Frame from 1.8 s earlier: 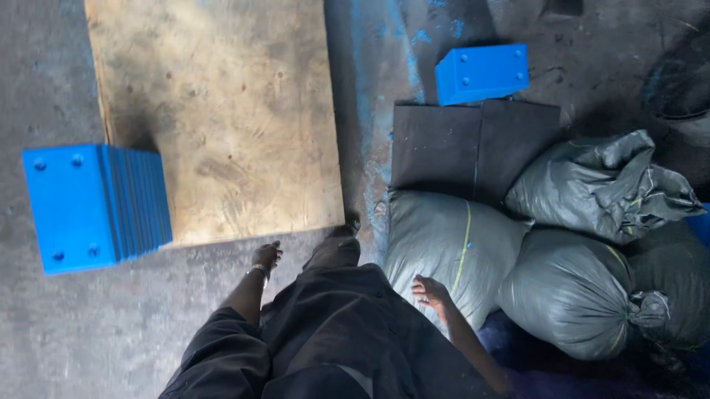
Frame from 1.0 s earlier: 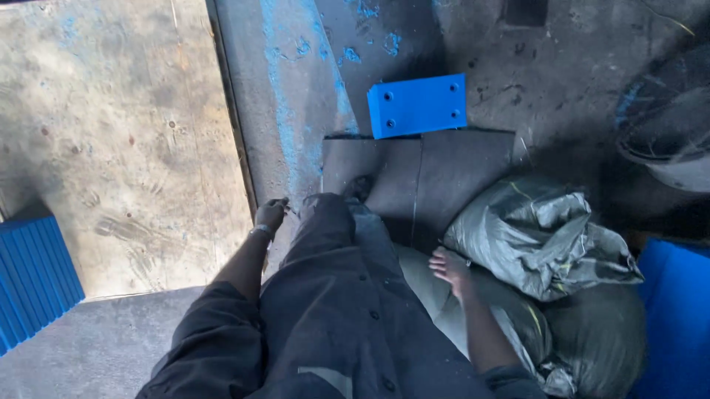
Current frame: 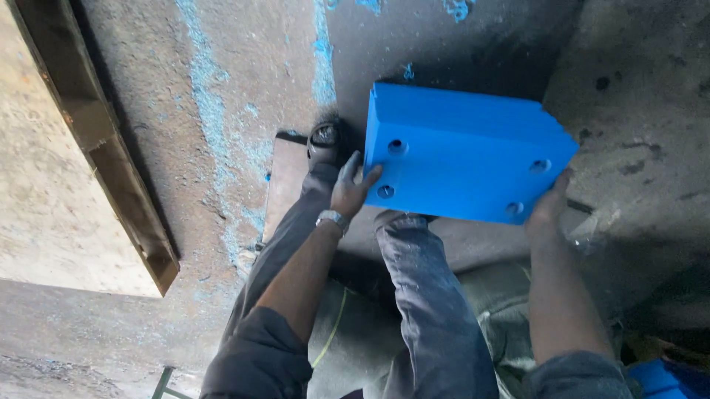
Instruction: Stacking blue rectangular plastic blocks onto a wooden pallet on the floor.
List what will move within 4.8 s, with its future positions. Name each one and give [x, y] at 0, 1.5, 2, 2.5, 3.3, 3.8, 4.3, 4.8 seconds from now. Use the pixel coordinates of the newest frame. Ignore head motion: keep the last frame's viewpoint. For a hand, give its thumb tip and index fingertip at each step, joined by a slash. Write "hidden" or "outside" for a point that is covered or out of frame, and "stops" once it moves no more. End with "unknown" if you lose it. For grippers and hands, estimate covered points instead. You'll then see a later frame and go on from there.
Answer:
bunch of blue plastic blocks: [464, 166] [449, 246] outside outside outside outside outside outside
left hand: [381, 170]/[355, 153] [319, 198]/[321, 179] outside unknown
right hand: [569, 170]/[547, 161] [575, 239]/[543, 224] unknown

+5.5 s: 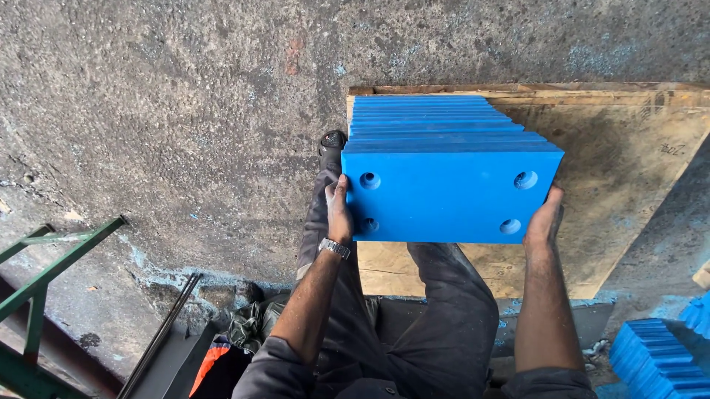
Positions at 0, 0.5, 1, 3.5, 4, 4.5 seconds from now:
bunch of blue plastic blocks: [446, 195] [450, 186] [449, 186] outside stops
left hand: [341, 181]/[350, 188] [340, 178]/[349, 184] [336, 178]/[341, 180] outside outside outside

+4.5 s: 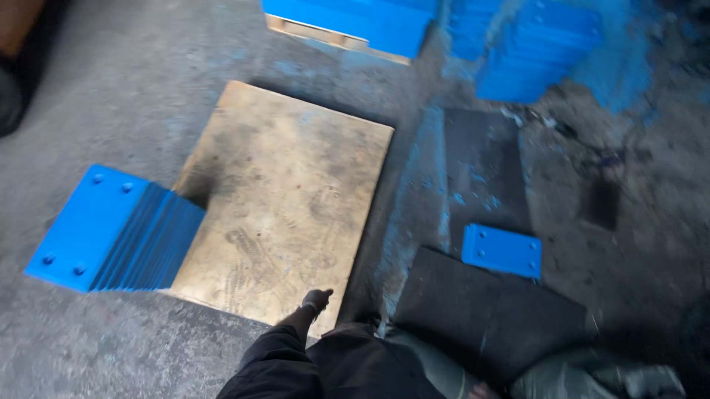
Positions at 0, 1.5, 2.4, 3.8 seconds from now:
bunch of blue plastic blocks: [504, 252] [504, 252] [495, 236] [490, 223]
left hand: [339, 290]/[334, 305] [453, 246]/[449, 252] [447, 250]/[443, 257] [456, 237]/[448, 250]

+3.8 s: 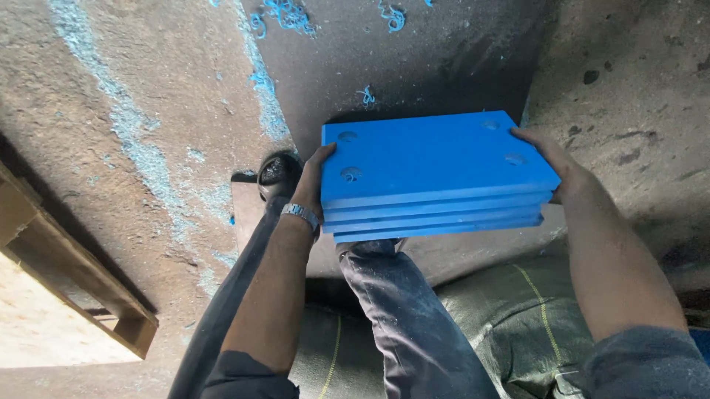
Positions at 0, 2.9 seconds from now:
bunch of blue plastic blocks: [435, 172] outside
left hand: [336, 144]/[336, 158] outside

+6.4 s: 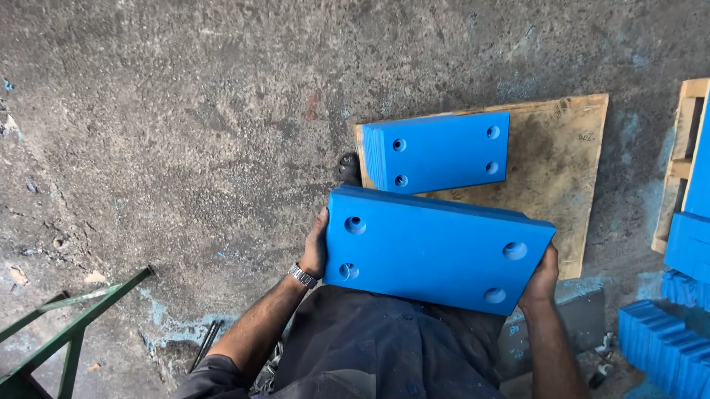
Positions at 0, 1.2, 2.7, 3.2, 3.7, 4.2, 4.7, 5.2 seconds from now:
bunch of blue plastic blocks: [435, 252] [421, 192] [414, 189] [412, 190] [382, 61] stops
left hand: [322, 212]/[347, 209] [336, 148]/[339, 141] [340, 132]/[344, 135] [336, 127]/[343, 132] [304, 159]/[310, 165] [222, 160]/[231, 167] [251, 160]/[249, 163] [305, 11]/outside
right hand: [550, 243]/[525, 240] [534, 119]/[515, 126] [525, 121]/[511, 127] [526, 125]/[509, 128] [535, 152]/[519, 160] [471, 192]/[472, 204] [412, 228]/[413, 231] [300, 315]/[292, 319]

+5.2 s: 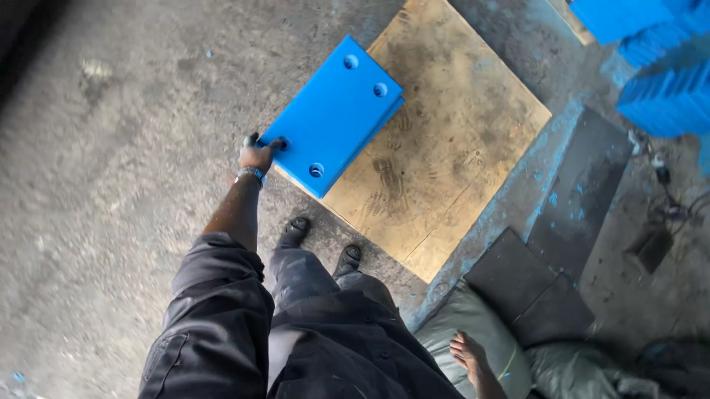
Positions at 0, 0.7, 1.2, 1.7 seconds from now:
left hand: [281, 142]/[256, 134] [271, 114]/[269, 87] [273, 110]/[275, 83] [274, 97]/[266, 82]
right hand: [454, 331]/[449, 336] [342, 272]/[338, 275] [343, 281]/[338, 285] [347, 265]/[344, 269]

